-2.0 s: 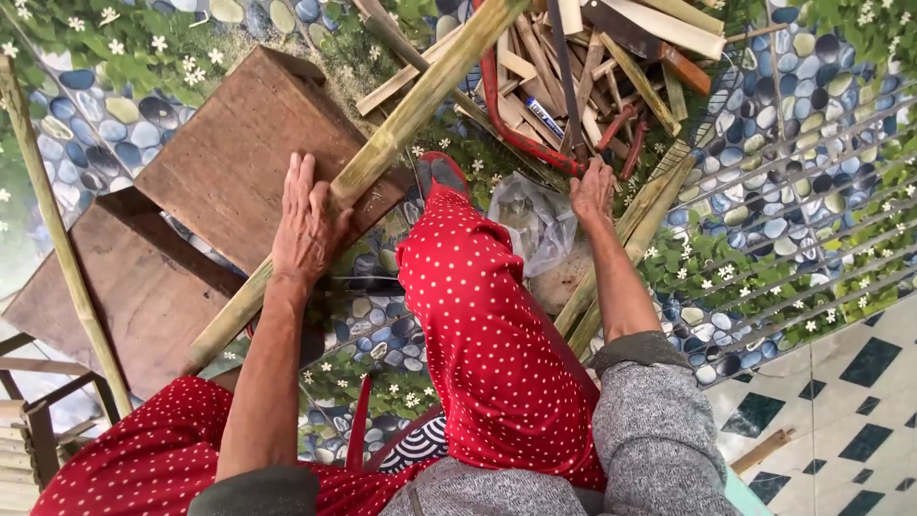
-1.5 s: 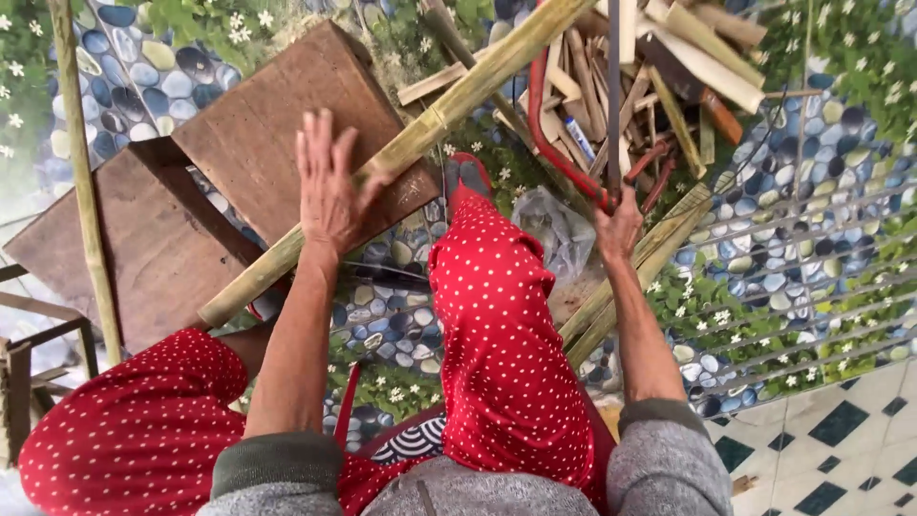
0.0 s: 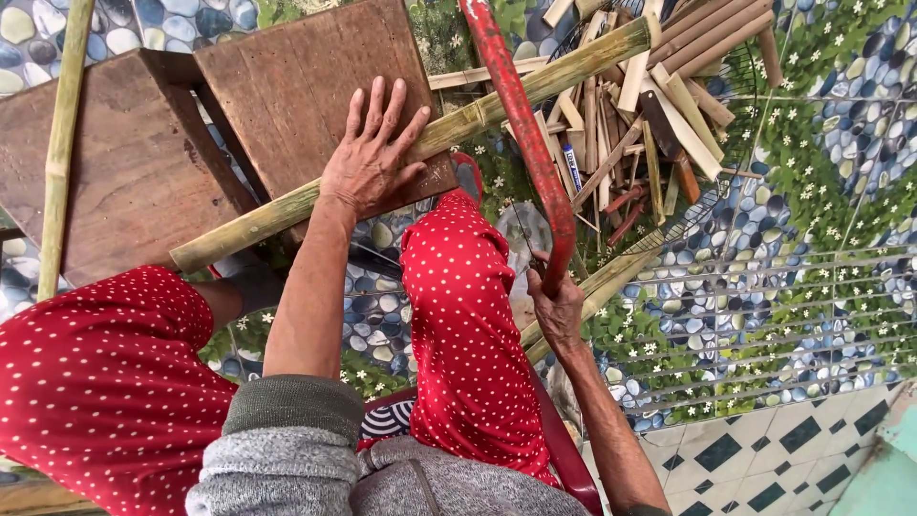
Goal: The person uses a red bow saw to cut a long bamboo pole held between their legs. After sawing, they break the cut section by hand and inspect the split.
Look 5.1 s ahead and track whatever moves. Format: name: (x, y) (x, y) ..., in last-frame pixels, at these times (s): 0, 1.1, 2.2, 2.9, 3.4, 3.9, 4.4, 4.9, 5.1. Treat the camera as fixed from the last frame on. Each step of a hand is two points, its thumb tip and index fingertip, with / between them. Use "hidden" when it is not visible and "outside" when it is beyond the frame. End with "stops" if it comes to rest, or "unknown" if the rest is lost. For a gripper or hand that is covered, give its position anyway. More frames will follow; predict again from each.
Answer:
long green bamboo pole: (423, 143) (430, 139) (427, 135) (427, 135) (427, 146) (422, 147) (428, 144) (444, 138) (442, 141)
red bow saw: (513, 100) (524, 72) (529, 75) (548, 74) (538, 81) (549, 99) (509, 92) (527, 72) (523, 73)
left hand: (423, 163)/(428, 106) (423, 163)/(429, 111) (459, 145)/(436, 105) stops
right hand: (531, 274)/(536, 256) (504, 208)/(508, 193) (491, 197)/(498, 188) (505, 221)/(511, 207) (517, 232)/(520, 212) (515, 226)/(518, 207) (522, 217)/(516, 206) (511, 227)/(518, 209) (503, 230)/(514, 209)

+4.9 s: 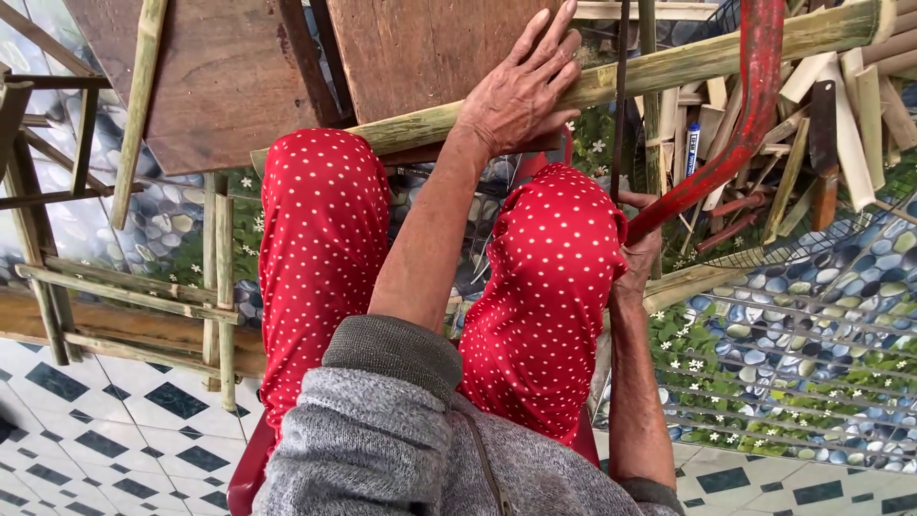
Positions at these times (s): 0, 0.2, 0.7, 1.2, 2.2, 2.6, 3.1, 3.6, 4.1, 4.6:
red bow saw: (761, 50) (755, 55) (739, 77) (716, 115) (705, 73) (704, 73) (687, 96) (700, 122) (696, 121) (728, 71)
right hand: (609, 217)/(624, 197) (601, 219)/(621, 197) (608, 209)/(618, 200) (621, 296)/(628, 287) (608, 188)/(619, 175) (613, 179)/(618, 172) (621, 262)/(615, 226) (612, 268)/(621, 261) (617, 279)/(623, 270) (620, 236)/(611, 224)

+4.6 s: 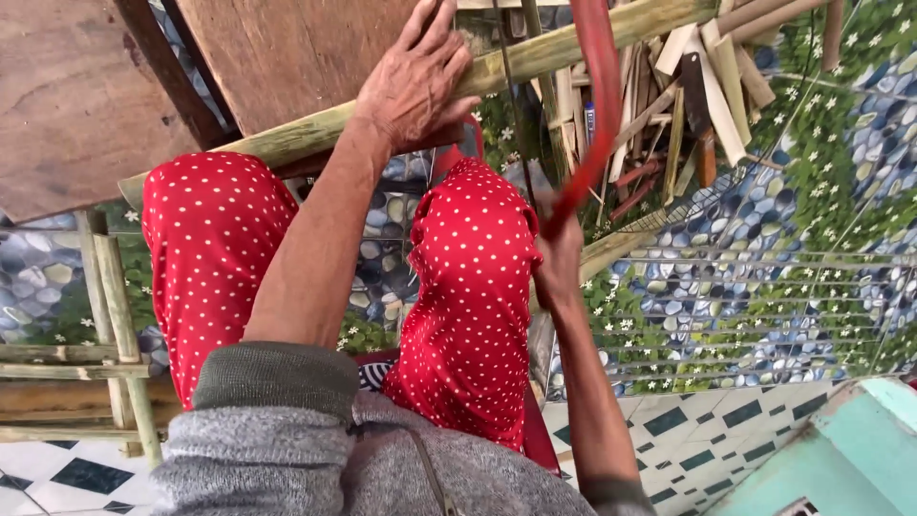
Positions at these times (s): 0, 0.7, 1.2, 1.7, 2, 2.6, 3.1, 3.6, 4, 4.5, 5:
red bow saw: (600, 57) (597, 101) (598, 64) (597, 60) (576, 58) (585, 107) (569, 58) (603, 81) (600, 73) (587, 46) (591, 44)
right hand: (530, 225)/(523, 212) (537, 250)/(543, 243) (530, 240)/(529, 209) (519, 184)/(529, 170) (522, 190)/(531, 183) (540, 275)/(544, 266) (508, 150)/(519, 146) (528, 219)/(532, 204) (523, 215)/(532, 204) (517, 160)/(527, 150) (503, 139)/(520, 125)

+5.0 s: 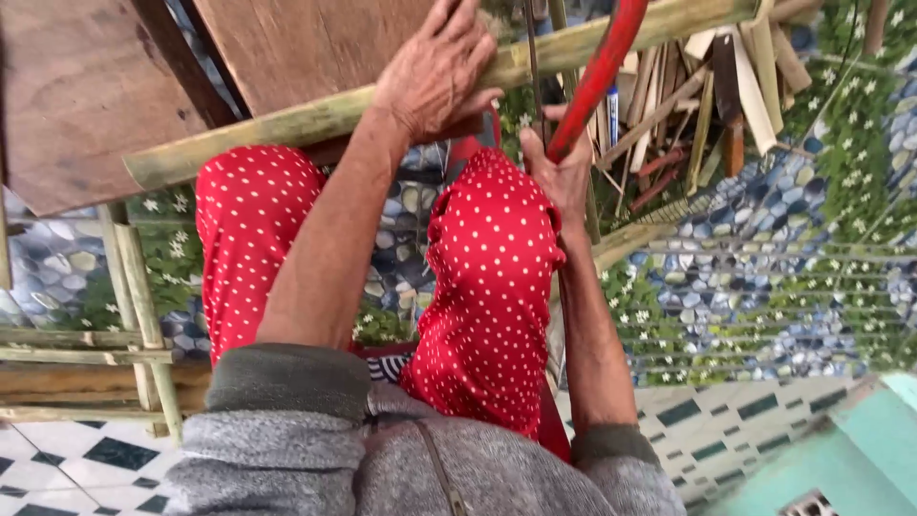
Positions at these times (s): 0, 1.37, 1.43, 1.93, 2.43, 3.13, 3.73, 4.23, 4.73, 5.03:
long green bamboo pole: (470, 79) (474, 69) (474, 65) (472, 70) (469, 70) (471, 63) (468, 68) (470, 70) (466, 61) (465, 68)
red bow saw: (623, 29) (627, 39) (629, 42) (640, 88) (645, 56) (652, 96) (673, 82) (634, 70) (617, 26) (636, 68)
right hand: (526, 130)/(543, 115) (524, 119)/(542, 101) (526, 122)/(543, 105) (557, 237)/(564, 224) (544, 169)/(559, 164) (557, 256)/(564, 246) (558, 239)/(565, 243) (558, 232)/(562, 227) (541, 148)/(541, 154) (554, 213)/(549, 217)

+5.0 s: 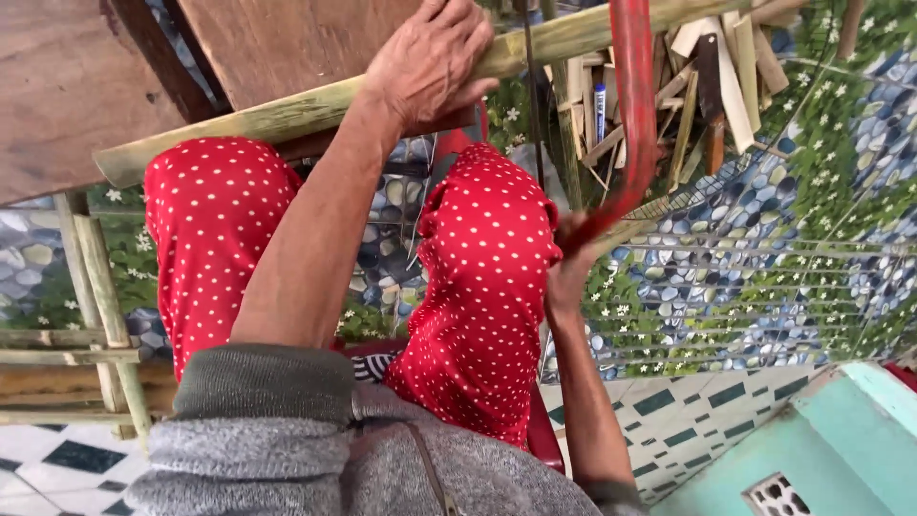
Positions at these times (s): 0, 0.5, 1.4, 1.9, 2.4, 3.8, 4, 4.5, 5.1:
red bow saw: (635, 69) (634, 80) (625, 40) (611, 117) (638, 142) (650, 53) (628, 46) (606, 48) (630, 25)
right hand: (549, 213)/(544, 217) (542, 226)/(548, 212) (531, 122)/(538, 121) (547, 282)/(546, 278) (554, 326)/(557, 321) (540, 152)/(547, 158) (542, 160)/(544, 167) (530, 110)/(538, 107) (531, 131)/(539, 131)

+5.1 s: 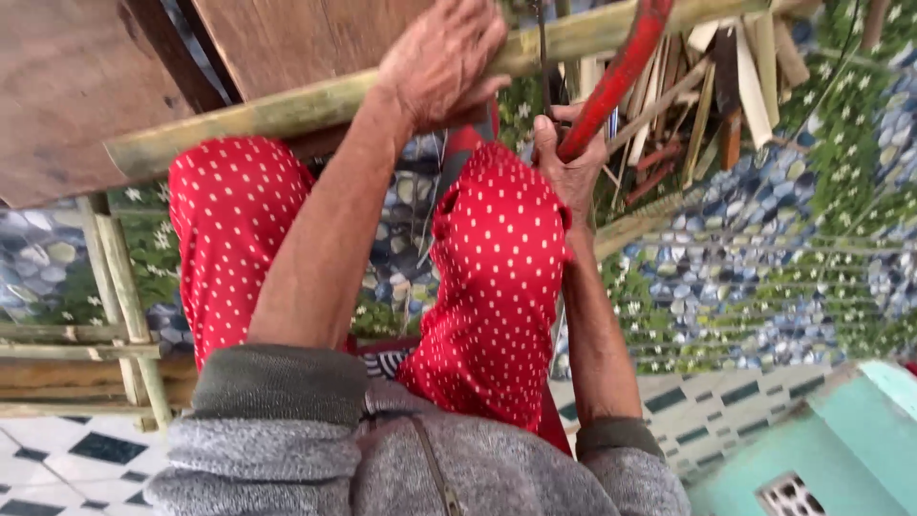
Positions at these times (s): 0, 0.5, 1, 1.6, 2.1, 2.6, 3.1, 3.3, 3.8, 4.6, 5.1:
long green bamboo pole: (477, 60) (478, 70) (477, 73) (476, 77) (478, 66) (474, 71) stops
red bow saw: (648, 26) (659, 43) (670, 82) (660, 121) (687, 56) (635, 103) (634, 64) (638, 104) (636, 37) (636, 80) (606, 47)
right hand: (545, 133)/(553, 133) (536, 120)/(544, 119) (553, 237)/(553, 222) (568, 296)/(572, 291) (558, 180)/(567, 185) (556, 271)/(558, 267) (552, 208)/(550, 182) (565, 259)/(565, 251) (548, 168)/(553, 163) (558, 226)/(558, 217) (539, 124)/(545, 120)

